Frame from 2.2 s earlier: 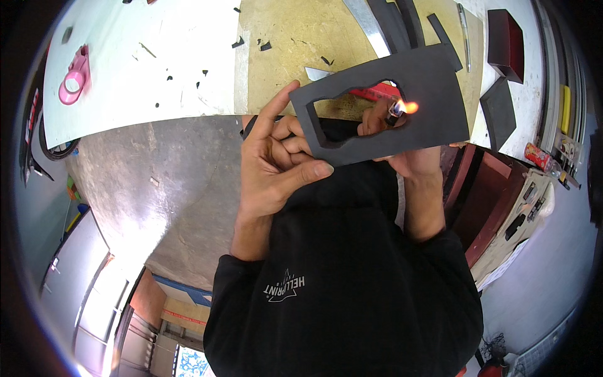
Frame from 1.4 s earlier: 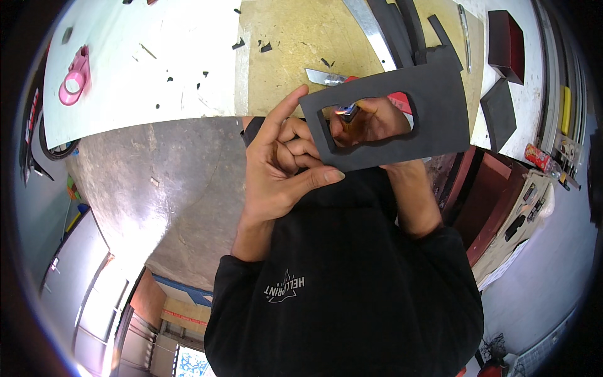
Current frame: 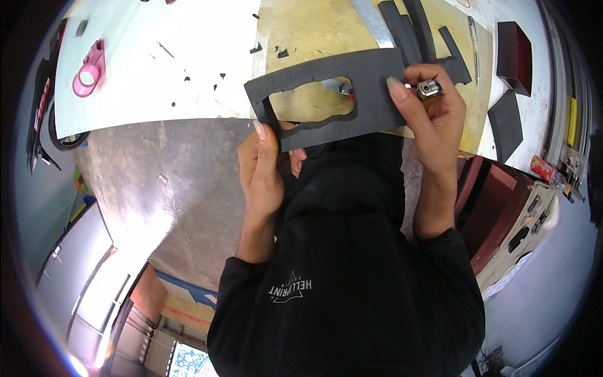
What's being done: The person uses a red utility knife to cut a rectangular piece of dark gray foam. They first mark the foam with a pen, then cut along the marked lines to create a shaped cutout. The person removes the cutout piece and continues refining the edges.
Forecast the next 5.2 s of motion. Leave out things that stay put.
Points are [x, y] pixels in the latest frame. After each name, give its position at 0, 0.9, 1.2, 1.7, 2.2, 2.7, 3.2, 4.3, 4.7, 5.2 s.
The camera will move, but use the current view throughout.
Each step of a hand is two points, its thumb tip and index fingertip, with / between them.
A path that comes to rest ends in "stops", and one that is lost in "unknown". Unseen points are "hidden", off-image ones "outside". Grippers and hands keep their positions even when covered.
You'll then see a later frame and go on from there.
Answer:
dark gray foam block with one cutout: [328, 99] [299, 77] [304, 78] [318, 89] [300, 81] [296, 70] [302, 73] stops
yellow lighter: [424, 91] [470, 98] [465, 99] stops
red utility knife: [351, 90] [351, 90] [351, 90] [351, 90] [382, 100] [358, 134] [350, 125] [329, 116] stops
left hand: [255, 125]/[297, 131] [281, 124]/[282, 112] [284, 127]/[288, 116] [295, 137]/[295, 121] [289, 129]/[274, 109] [296, 114]/[273, 100] [288, 107]/[250, 85] [280, 110]/[268, 88] stops
right hand: [387, 85]/[398, 77] [455, 87]/[469, 84] [456, 90]/[473, 86] [405, 99]/[410, 75] [382, 110]/[386, 88] [350, 140]/[352, 137] [340, 137]/[348, 104] [329, 129]/[322, 93] [318, 127]/[317, 94] [323, 128]/[322, 93]

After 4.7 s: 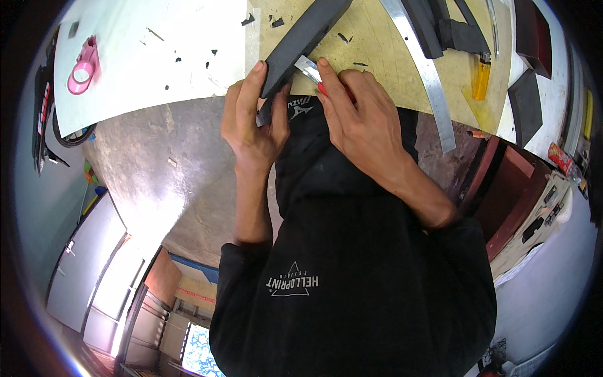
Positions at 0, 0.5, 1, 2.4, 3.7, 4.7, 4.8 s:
dark gray foam block with one cutout: [300, 43] [299, 45] [298, 45] [289, 38] [330, 46] [327, 65] [324, 64]
red utility knife: [332, 90] [332, 92] [327, 92] [371, 51] [370, 58] hidden hidden
left hand: [280, 85]/[261, 58] [280, 84]/[261, 59] [282, 82]/[261, 58] [298, 100]/[223, 59] [291, 108]/[252, 68] [316, 133]/[300, 124] [322, 132]/[304, 121]
right hand: [324, 101]/[320, 64] [329, 102]/[326, 63] [322, 100]/[320, 61] [334, 88]/[336, 74] [374, 54]/[389, 25] [351, 86]/[364, 27] [351, 81]/[361, 26]

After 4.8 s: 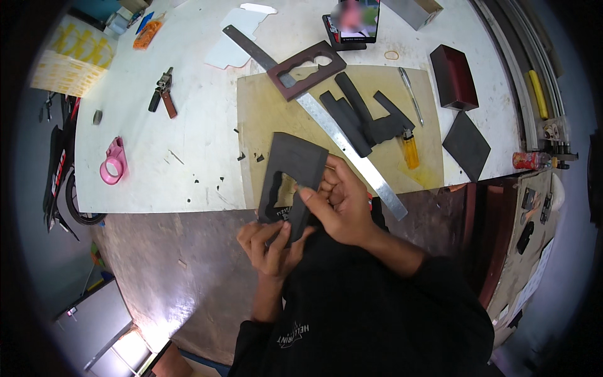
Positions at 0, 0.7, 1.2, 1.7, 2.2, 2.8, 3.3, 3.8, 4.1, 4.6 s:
dark gray foam block with one cutout: [291, 184] [276, 182] [281, 165] [277, 167] [279, 165] [280, 163] [276, 163] [272, 165] [272, 164] [281, 158]
purplish gray foam template with two cutouts: [307, 70] [307, 70] [305, 64] [270, 163] [273, 162] stops
left hand: [299, 227]/[285, 221] [264, 196]/[252, 190] [267, 180]/[256, 176] [294, 215]/[252, 179] [281, 211]/[271, 184] [282, 208]/[270, 184] [279, 207]/[267, 185] [276, 209]/[262, 185] [275, 208]/[262, 186] [281, 205]/[268, 182]
right hand: [307, 193]/[308, 154] [352, 162]/[351, 145] [296, 101]/[299, 86] [315, 211]/[290, 189] [308, 207]/[301, 188] [309, 203]/[304, 187] [307, 203]/[302, 186] [306, 205]/[300, 187] [305, 205]/[299, 185] [308, 200]/[306, 184]

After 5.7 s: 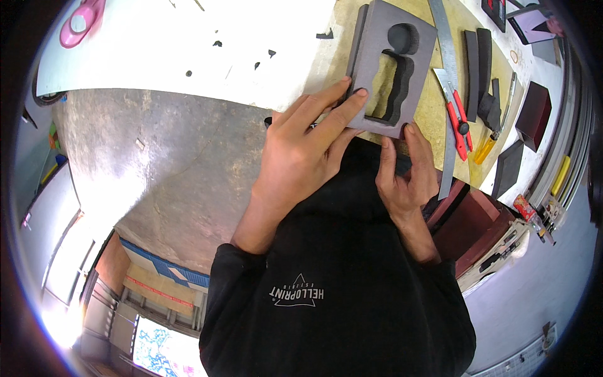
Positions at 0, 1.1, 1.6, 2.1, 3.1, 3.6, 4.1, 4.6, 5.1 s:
dark gray foam block with one cutout: [384, 69] [387, 70] [381, 70] [377, 71] [381, 71] [365, 75] [371, 75] stops
purplish gray foam template with two cutouts: [392, 68] [389, 69] [382, 70] [376, 68] [378, 66] [366, 72] [372, 72] stops
clear pen with black cap: [511, 98] [511, 98] [511, 98] [511, 98] [511, 98] [504, 95] [537, 133] [490, 88] [454, 74]
left hand: [351, 131]/[363, 94] [351, 130]/[359, 94] [349, 127]/[356, 94] [364, 120]/[348, 92] [371, 108]/[356, 15] [342, 118]/[348, 15] [376, 108]/[361, 38] [375, 104]/[364, 38] [377, 103]/[375, 43]
right hand: [388, 138]/[407, 123] [386, 137]/[406, 120] [382, 138]/[403, 120] [374, 147]/[403, 119] [414, 169]/[434, 151] [501, 106]/[503, 117] [525, 123]/[525, 116] [471, 88]/[477, 71] [427, 72]/[429, 59]

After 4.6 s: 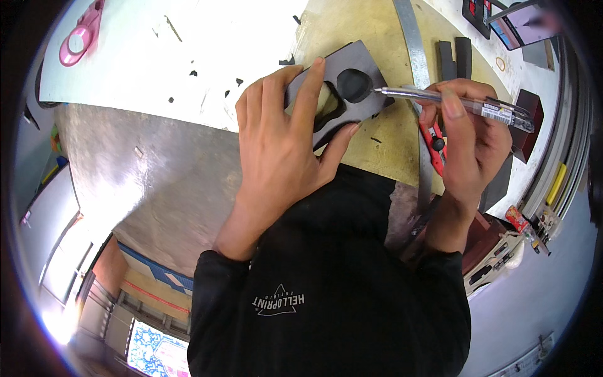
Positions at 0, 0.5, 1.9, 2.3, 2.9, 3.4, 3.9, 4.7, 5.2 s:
clear pen with black cap: [457, 103] [417, 90] [411, 86] [416, 91] [400, 112] [421, 109] [423, 105] [413, 110] [415, 106]
left hand: [340, 124]/[322, 61] [342, 123]/[335, 65] [342, 122]/[334, 64] [342, 122]/[335, 64] [339, 122]/[337, 64] [341, 120]/[336, 64] [341, 127]/[332, 68] stops
right hand: [433, 105]/[442, 85] [385, 91]/[389, 76] [381, 87]/[381, 71] [380, 89]/[386, 80] [369, 102]/[382, 93] [387, 100]/[397, 94] [389, 106]/[392, 92] [386, 114]/[388, 94] [386, 114]/[395, 96]

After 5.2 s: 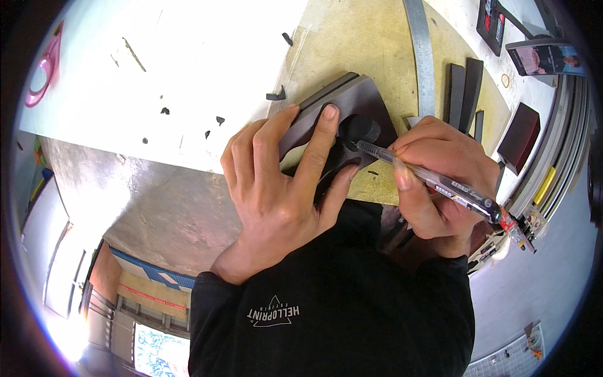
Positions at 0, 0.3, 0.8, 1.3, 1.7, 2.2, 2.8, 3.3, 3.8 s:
dark gray foam block with one cutout: [333, 134] [333, 134] [332, 134] [333, 134] [326, 140] [326, 140] [326, 140] [343, 128] [344, 127]
purplish gray foam template with two cutouts: [337, 138] [338, 138] [337, 137] [338, 137] [331, 142] [190, 104] stops
clear pen with black cap: [427, 176] [431, 168] [431, 164] [426, 160] [500, 177] [440, 197] [432, 189] [401, 153] [398, 146]
left hand: [333, 167]/[330, 110] [336, 167]/[331, 110] [345, 166]/[333, 113] [337, 166]/[330, 109] [331, 177]/[323, 114] [281, 172]/[216, 116] [318, 164]/[280, 118] [317, 141]/[295, 82] [320, 142]/[296, 81]
right hand: [391, 171]/[405, 158] [395, 165]/[403, 148] [391, 161]/[400, 145] [391, 158]/[399, 141] [512, 200]/[514, 168] [442, 206]/[449, 179] [411, 184]/[428, 161] [365, 143]/[375, 125] [365, 137]/[371, 122]

